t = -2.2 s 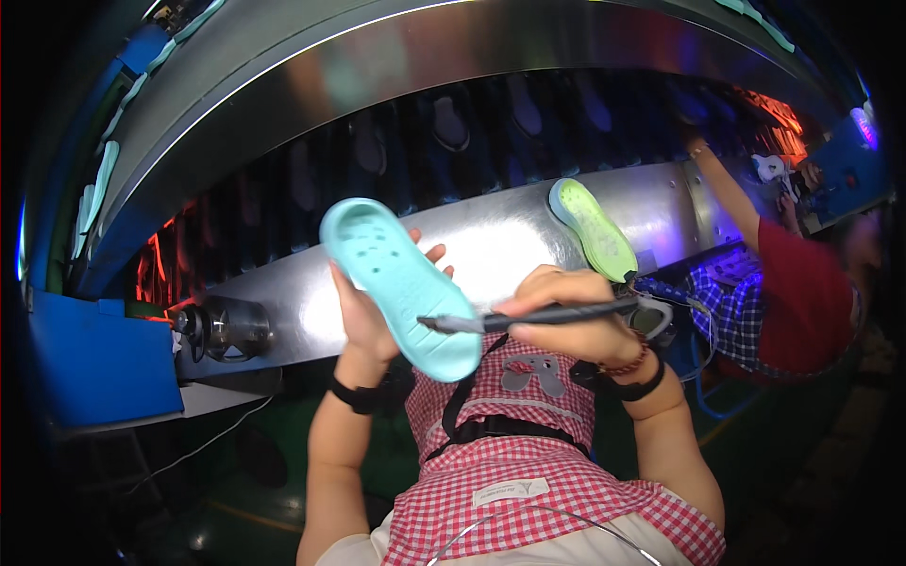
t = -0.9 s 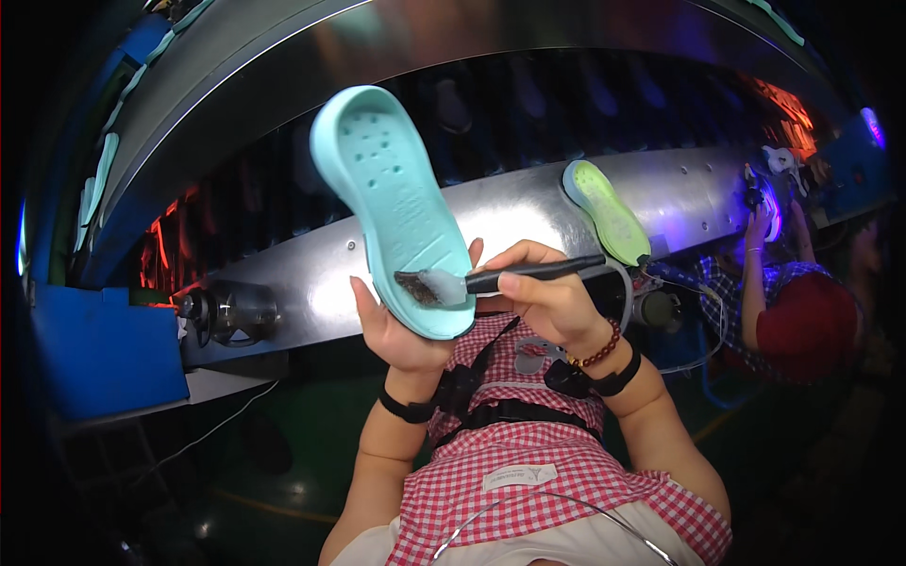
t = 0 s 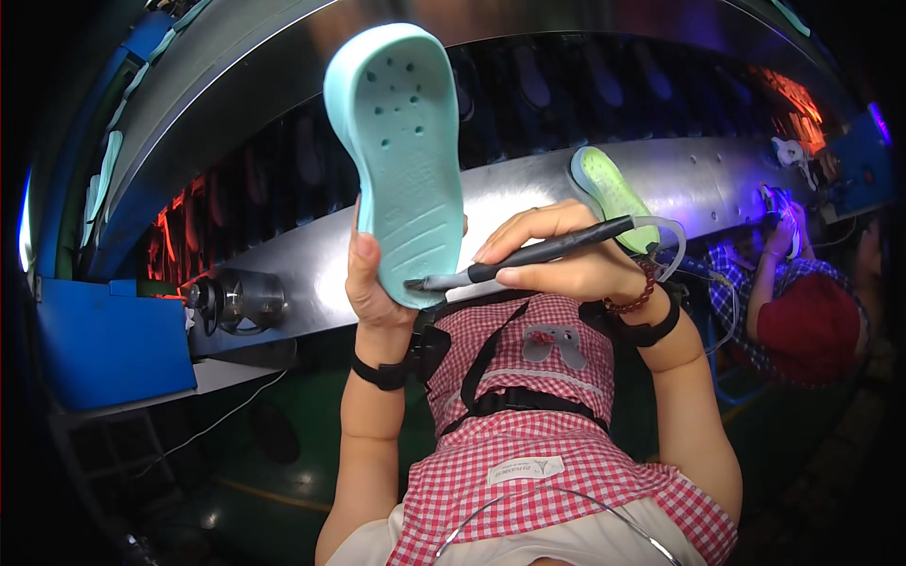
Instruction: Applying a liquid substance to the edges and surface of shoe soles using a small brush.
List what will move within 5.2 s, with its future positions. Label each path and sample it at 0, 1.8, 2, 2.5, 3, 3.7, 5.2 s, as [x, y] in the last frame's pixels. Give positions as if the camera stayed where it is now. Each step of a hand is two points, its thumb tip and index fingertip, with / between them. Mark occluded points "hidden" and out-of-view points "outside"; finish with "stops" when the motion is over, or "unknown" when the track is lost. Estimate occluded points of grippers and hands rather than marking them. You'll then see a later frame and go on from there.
black-handled brush with tube: [521, 256] [540, 264] [590, 247] [587, 235] [586, 236] [596, 228] [529, 219]
turquoise shoe sole: [402, 167] [417, 221] [295, 193] [133, 109] stops
turquoise shoe sole: hidden outside outside outside outside [423, 242] [457, 242]
left hand: [358, 232]/[402, 177] [372, 244]/[416, 216] [239, 245]/[295, 189] [228, 14]/[226, 9] outside [401, 253]/[433, 213] [382, 230]/[439, 196]
right hand: [505, 287]/[487, 268] [554, 267]/[537, 252] [609, 252]/[590, 236] [594, 233]/[582, 224] [589, 241]/[580, 226] [597, 236]/[587, 217] [508, 258]/[495, 239]

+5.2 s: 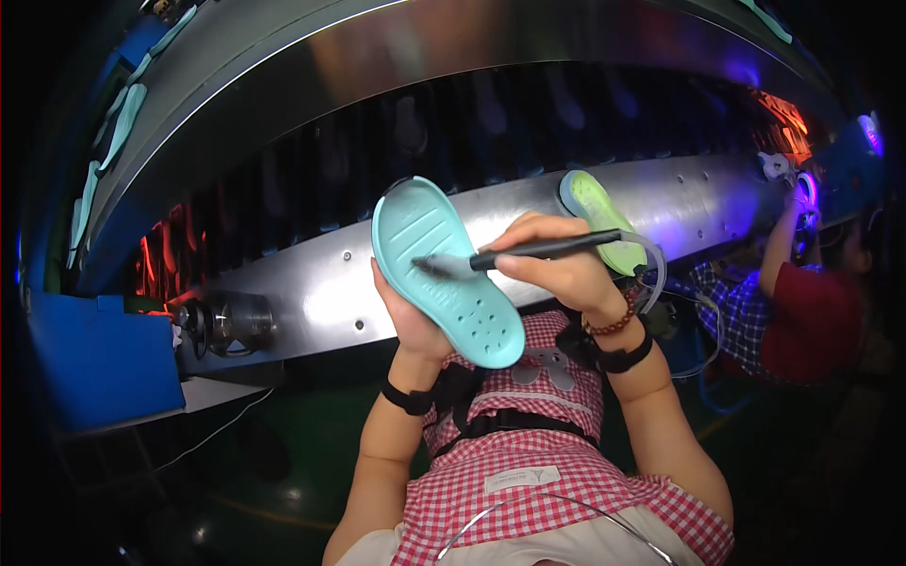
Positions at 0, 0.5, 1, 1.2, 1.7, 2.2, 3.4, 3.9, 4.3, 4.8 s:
black-handled brush with tube: [517, 253] [525, 279] [515, 305] [515, 309] [550, 317] [563, 336] [535, 323] [510, 307] [505, 326] [534, 363]
turquoise shoe sole: [444, 273] [374, 256] [396, 218] [434, 216] [482, 292] [434, 291] [377, 266] [380, 229] [385, 220] [411, 206]
left hand: [370, 261]/[426, 226] [292, 293]/[349, 208] [364, 276]/[420, 225] [369, 260]/[421, 232] [429, 277]/[468, 280] [321, 275]/[393, 287] [269, 298]/[334, 208] [337, 276]/[387, 221] [335, 276]/[391, 215] [338, 240]/[410, 198]
right hand: [496, 292]/[483, 273] [515, 310]/[504, 287] [503, 317]/[488, 301] [506, 315]/[495, 297] [546, 343]/[525, 326] [561, 361]/[549, 345] [523, 346]/[505, 328] [495, 321]/[483, 303] [489, 343]/[474, 324] [520, 385]/[507, 372]

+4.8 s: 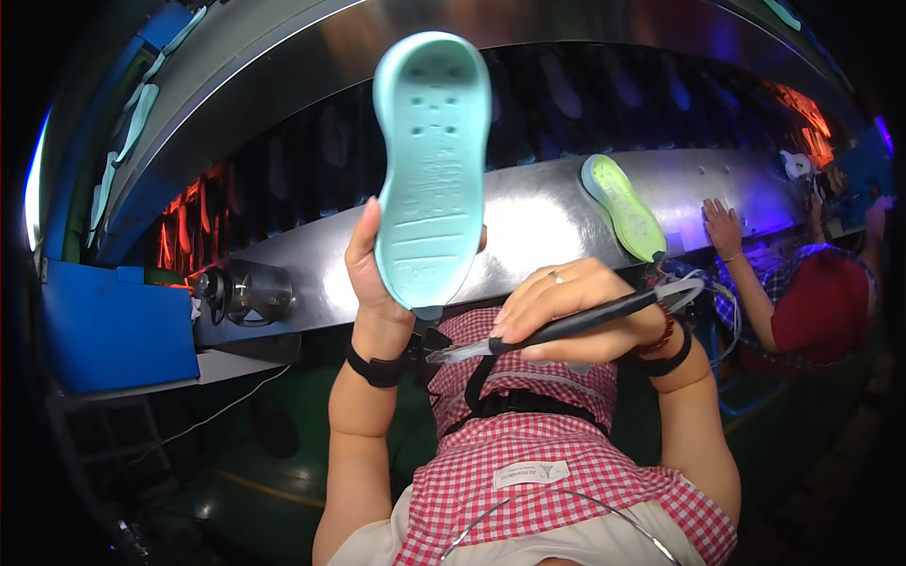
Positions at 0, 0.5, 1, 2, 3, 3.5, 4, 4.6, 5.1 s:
black-handled brush with tube: [545, 331] [579, 305] [534, 240] [599, 226] [571, 222] [571, 224] [585, 232] [595, 235] [604, 232]
turquoise shoe sole: [430, 173] [496, 267] [488, 236] [169, 84] stops
left hand: [358, 202]/[429, 165] [455, 247]/[481, 247] [439, 234]/[483, 231] [189, 40]/[240, 10] unknown
right hand: [529, 354]/[517, 338] [563, 322]/[536, 316] [530, 250]/[514, 237] [606, 222]/[595, 215] [582, 219]/[571, 213] [573, 220]/[561, 216] [596, 228]/[584, 222] [614, 234]/[601, 226] [621, 231]/[608, 223]

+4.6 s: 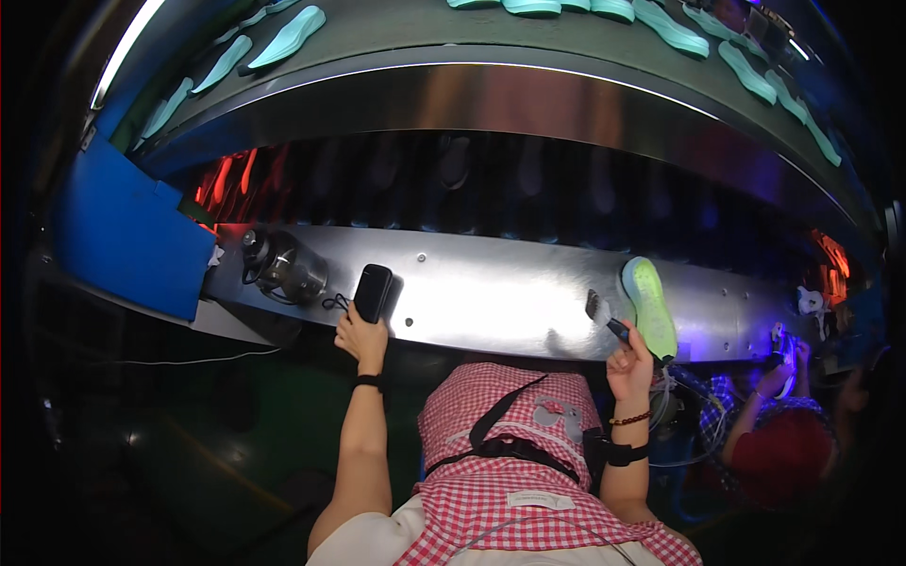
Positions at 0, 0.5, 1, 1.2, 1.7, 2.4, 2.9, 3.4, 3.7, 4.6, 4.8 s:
black-handled brush with tube: [619, 328] [626, 328] [631, 332] [634, 334] [643, 334] [646, 328] [649, 329] [668, 330] [659, 314] [564, 285] [572, 351]
turquoise shoe sole: outside outside outside outside outside outside outside [552, 22] [462, 91] [542, 312] [513, 288]
black smartphone: [372, 293] [370, 281] [375, 284] [374, 281] [397, 289] stops
left hand: [379, 316]/[352, 302] [383, 304]/[348, 287] [385, 305]/[349, 292] [383, 303]/[346, 290] [372, 287]/[332, 265] [501, 6]/outside [520, 11]/[503, 5] [516, 22]/[500, 25] [390, 170]/[406, 144] [495, 281]/[541, 280] [464, 264]/[517, 264]
right hand: [636, 332]/[626, 321] [641, 331]/[632, 321] [647, 337]/[640, 328] [650, 337]/[644, 328] [657, 338]/[652, 329] [657, 330]/[651, 323] [659, 333]/[653, 325] [667, 335]/[671, 322] [659, 316]/[660, 302] [550, 288]/[549, 275] [559, 360]/[552, 347]

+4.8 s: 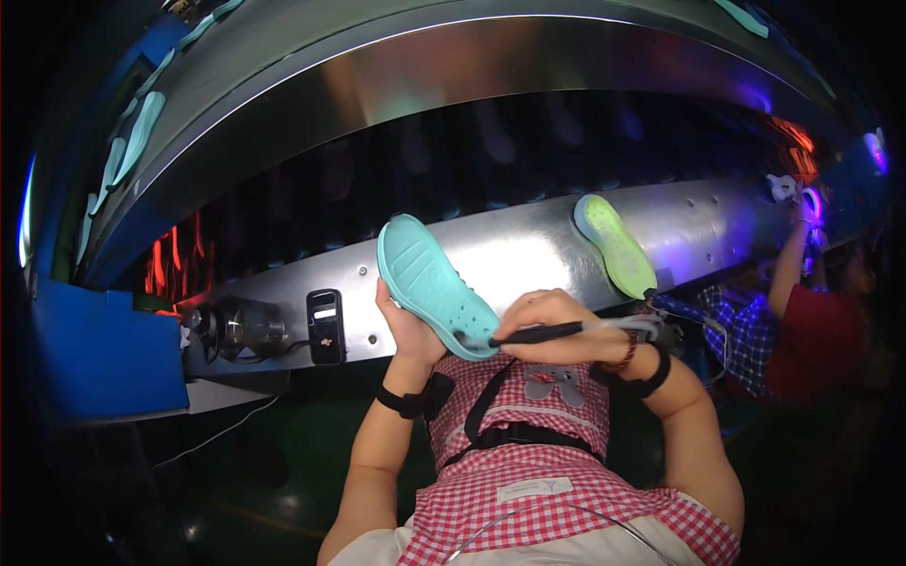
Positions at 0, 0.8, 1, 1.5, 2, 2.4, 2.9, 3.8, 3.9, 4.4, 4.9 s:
black-handled brush with tube: [524, 335] [527, 290] [537, 331] [532, 323] [528, 318] [565, 337] [565, 335] [531, 359] [527, 327] [517, 331] [515, 337]
turquoise shoe sole: [436, 287] [436, 286] [403, 280] [388, 274] [454, 238] [496, 317] [461, 317] [404, 303] [396, 294] [413, 253] [409, 236]
left hand: [380, 278]/[435, 256] [364, 284]/[429, 245] [331, 292]/[398, 237] [301, 304]/[371, 224] [388, 275]/[439, 249] [457, 296]/[486, 301] [376, 312]/[425, 308] [325, 305]/[401, 246] [307, 313]/[383, 244] [366, 305]/[416, 250] [357, 287]/[412, 237]
right hand: [512, 351]/[500, 338] [506, 314]/[494, 296] [516, 345]/[503, 323] [521, 330]/[509, 314] [511, 345]/[496, 325] [562, 364]/[539, 353] [557, 358]/[543, 342] [518, 381]/[500, 364] [520, 351]/[506, 330] [513, 336]/[501, 322] [507, 342]/[490, 319]

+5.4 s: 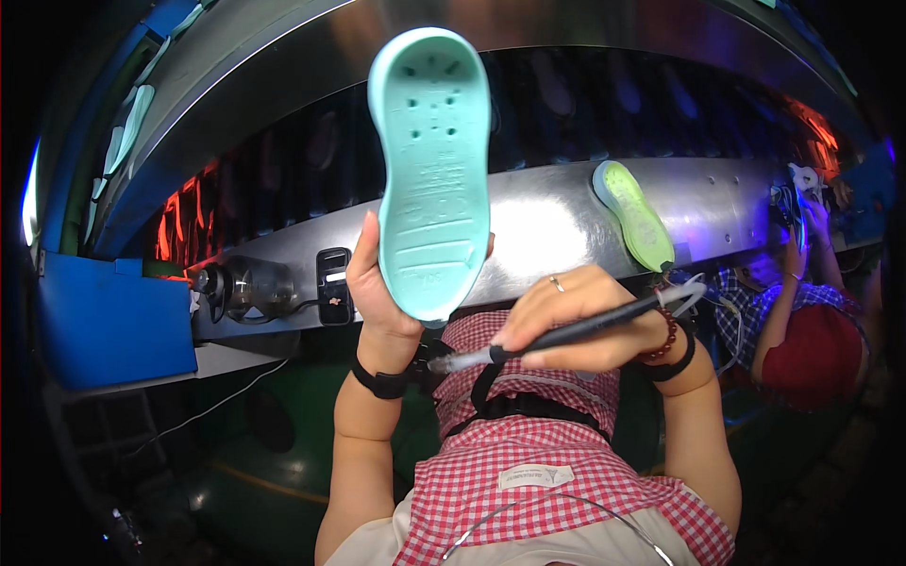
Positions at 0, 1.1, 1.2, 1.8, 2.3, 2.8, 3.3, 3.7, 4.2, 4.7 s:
black-handled brush with tube: [549, 337] [589, 276] [570, 277] [540, 265] [579, 226] [596, 237] [649, 233] [529, 245] [512, 295] [539, 275]
turquoise shoe sole: [432, 175] [484, 260] [483, 258] [439, 233] [145, 94] stops
turquoise shoe sole: hidden hidden hidden outside outside outside [349, 57] [481, 275] [450, 260] [457, 268]
left hand: [364, 212]/[432, 174] [444, 247]/[476, 237] [440, 243]/[476, 231] [391, 250]/[423, 220] [125, 109]/[155, 100] outside [346, 141]/[375, 92] [402, 254]/[483, 232] [385, 247]/[441, 221] [383, 244]/[449, 207]
right hand: [532, 348]/[517, 329] [578, 298]/[554, 281] [571, 296]/[547, 276] [510, 278]/[500, 260] [592, 223]/[578, 213] [603, 235]/[593, 218] [657, 246]/[655, 221] [533, 247]/[524, 234] [499, 308]/[489, 290] [516, 300]/[501, 277]

